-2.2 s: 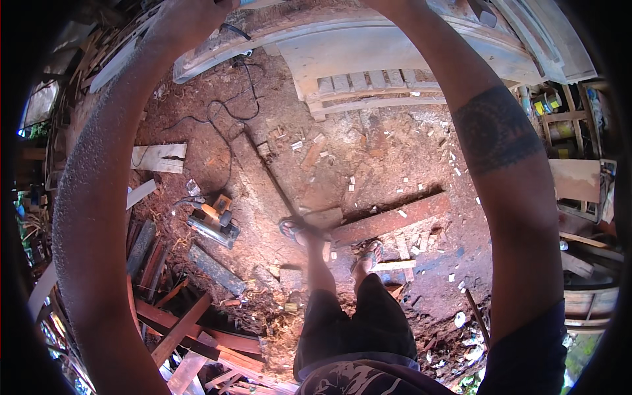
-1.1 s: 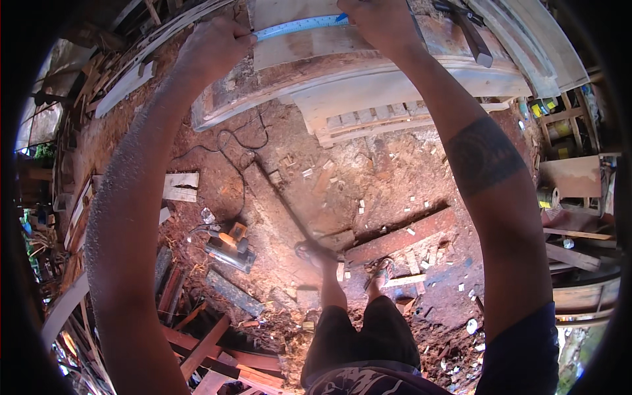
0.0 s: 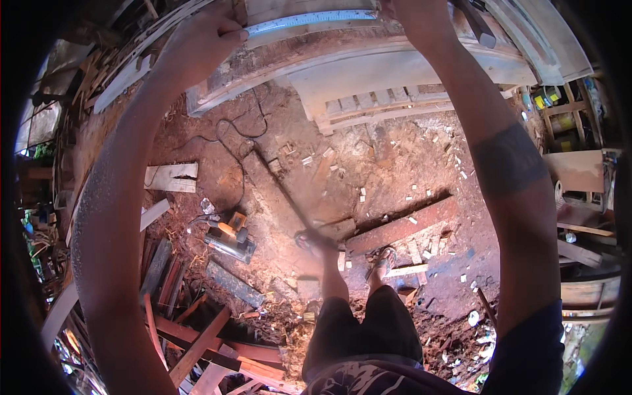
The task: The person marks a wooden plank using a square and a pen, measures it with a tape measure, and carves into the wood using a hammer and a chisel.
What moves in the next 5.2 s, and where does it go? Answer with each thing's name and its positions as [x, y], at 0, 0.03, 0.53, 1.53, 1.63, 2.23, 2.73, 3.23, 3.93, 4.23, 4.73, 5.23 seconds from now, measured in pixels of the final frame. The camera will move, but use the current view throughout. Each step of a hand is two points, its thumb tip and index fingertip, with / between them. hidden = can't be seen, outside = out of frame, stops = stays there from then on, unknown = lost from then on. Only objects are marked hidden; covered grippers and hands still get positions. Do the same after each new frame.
yellow and black tape measure: [291, 22] [291, 23] [271, 23] [290, 22] [291, 21] [289, 22] [291, 21] [281, 7] [278, 8] [278, 8] [279, 5] [233, 186]
blue and white pen: hidden hidden hidden hidden hidden outside outside outside outside outside outside [473, 280]
left hand: [242, 30]/[234, 27] [244, 34]/[236, 31] [225, 43]/[214, 39] [244, 34]/[234, 34] [244, 34]/[234, 35] [244, 37]/[234, 38] [244, 33]/[235, 35] [248, 18]/[240, 19] [248, 18]/[238, 21] [248, 18]/[239, 20] [249, 13]/[241, 16] [233, 195]/[240, 207]
right hand: outside outside outside outside outside outside outside outside outside outside outside [463, 261]/[449, 278]

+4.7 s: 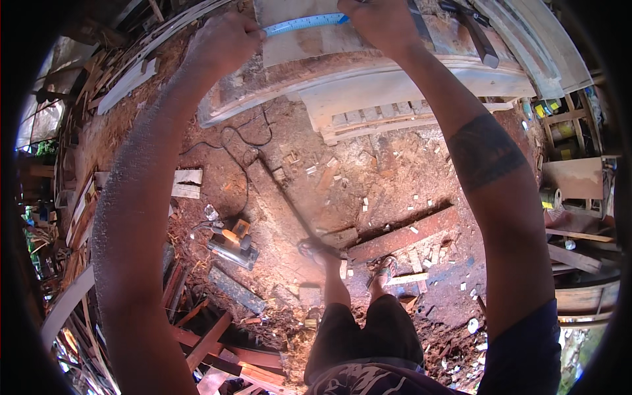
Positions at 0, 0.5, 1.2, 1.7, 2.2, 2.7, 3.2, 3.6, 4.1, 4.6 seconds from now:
yellow and black tape measure: [292, 25] [252, 200] [370, 140] [425, 75] [440, 61] [449, 58] [452, 60] [451, 60] [442, 43] [443, 44]
blue and white pen: [344, 19] [471, 288] outside outside [327, 8] [340, 14] [339, 13] [338, 6] outside [339, 5]
left hand: [263, 32]/[255, 33] [247, 208]/[254, 220] [342, 111]/[356, 113] [393, 64]/[394, 68] [395, 46]/[403, 49] [399, 50]/[421, 47] [404, 56]/[427, 50] [402, 55]/[420, 49] [393, 34]/[413, 32] [393, 36]/[417, 33]
right hand: [348, 4]/[365, 16] [461, 271]/[449, 286] outside outside [301, 39]/[309, 24] [308, 41]/[319, 28] [306, 40]/[317, 27] [306, 33]/[320, 19] [306, 21]/[321, 8] [309, 28]/[319, 16]

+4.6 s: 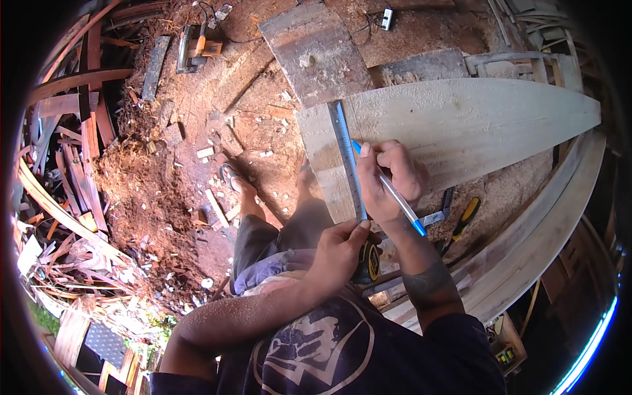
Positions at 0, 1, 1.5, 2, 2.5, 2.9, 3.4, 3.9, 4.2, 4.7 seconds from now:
yellow and black tape measure: [368, 259] [433, 240] [458, 255] [458, 255] [458, 255] hidden hidden hidden hidden hidden
blue and white pen: [389, 187] [495, 332] [449, 343] [420, 291] [344, 277] [288, 189] [288, 207] stops
metal try square with black handle: [434, 216] [434, 216] [434, 216] [419, 228] [385, 230] [330, 162] [331, 172] stops
left hand: [368, 221]/[377, 239] [436, 255]/[431, 238] [453, 235]/[461, 224] [439, 214]/[455, 215] [431, 199]/[457, 218] [371, 143]/[396, 143] [361, 151]/[382, 157] [365, 149]/[383, 157] unknown
right hand: [362, 150]/[378, 162] [512, 324]/[501, 314] [459, 331]/[445, 332] [417, 287]/[412, 287] [336, 259]/[315, 234] [276, 178]/[261, 170] [276, 194]/[297, 179] [282, 192]/[294, 172] [266, 186]/[301, 176] [280, 188]/[304, 174]

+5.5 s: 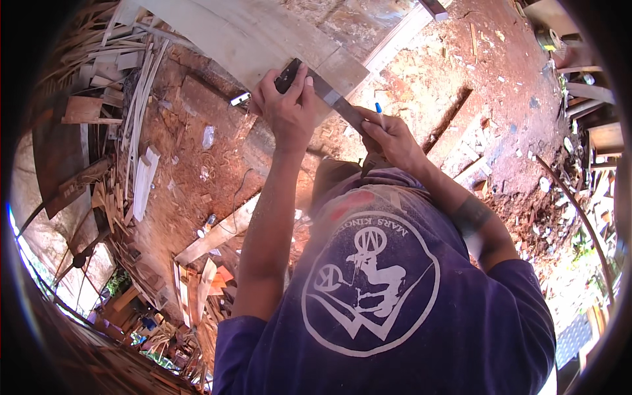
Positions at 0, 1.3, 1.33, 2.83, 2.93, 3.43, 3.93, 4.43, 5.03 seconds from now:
blue and white pen: [380, 116] [386, 121] [393, 121] [351, 88] [385, 107] [354, 136] [349, 142] [352, 142] [354, 139]
metal try square with black handle: [332, 97] [331, 97] [331, 98] [338, 103] [333, 98] [308, 115] [309, 121] stops
left hand: [310, 84]/[307, 69] [309, 83]/[306, 69] [310, 83]/[307, 70] [311, 82]/[308, 68] [311, 83]/[307, 69] [284, 101]/[280, 89] [287, 105]/[282, 92] stops
right hand: [364, 126]/[351, 112] [351, 105]/[356, 99] [355, 106]/[360, 101] [338, 86]/[348, 83] [357, 104]/[371, 102] [344, 138]/[345, 147] [340, 145]/[339, 146] [341, 145]/[344, 151] [343, 141]/[344, 149]

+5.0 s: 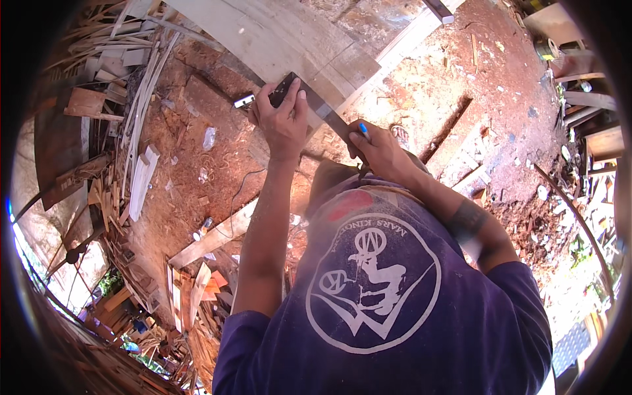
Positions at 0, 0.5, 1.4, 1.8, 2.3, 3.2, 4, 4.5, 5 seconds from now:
blue and white pen: [364, 131] [366, 129] [372, 129] [397, 121] [342, 96] [368, 121] [363, 120] [359, 105] [362, 107]
right hand: [354, 132]/[354, 141] [354, 133]/[353, 140] [354, 134]/[347, 132] [362, 132]/[363, 115] [324, 96]/[327, 88] [346, 112]/[350, 109] [342, 116]/[347, 111] [331, 105]/[338, 104] [335, 105]/[339, 102]

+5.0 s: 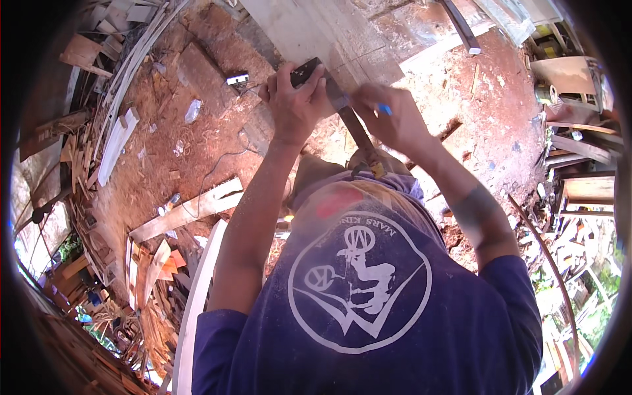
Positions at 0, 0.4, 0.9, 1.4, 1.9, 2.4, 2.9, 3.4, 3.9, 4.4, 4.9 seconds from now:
blue and white pen: [381, 109] [377, 134] [436, 1] [448, 61] [450, 137] [441, 210] [433, 277] [486, 209] [525, 131] [467, 56] hidden
metal try square with black handle: [341, 103] [338, 105] outside outside stops
chisel with yellow and black handle: hidden hidden outside outside outside [418, 215] [411, 246] [442, 226] [537, 138] [553, 69] [493, 3]
left hand: [322, 84]/[322, 70] [309, 81]/[304, 58] [329, 18]/outside [332, 70]/[325, 51] [320, 70]/[310, 54] [380, 218]/[385, 207] [415, 249]/[423, 252] [465, 248]/[466, 232] [531, 158]/[521, 155] [473, 73]/[470, 69] outside
right hand: [355, 101]/[359, 99] [375, 147]/[380, 138] [428, 15]/[433, 17] outside outside [438, 224]/[435, 231] [428, 276]/[425, 285] [464, 235]/[460, 229] [543, 145]/[528, 140] [548, 62]/[545, 67] [487, 16]/[477, 1]

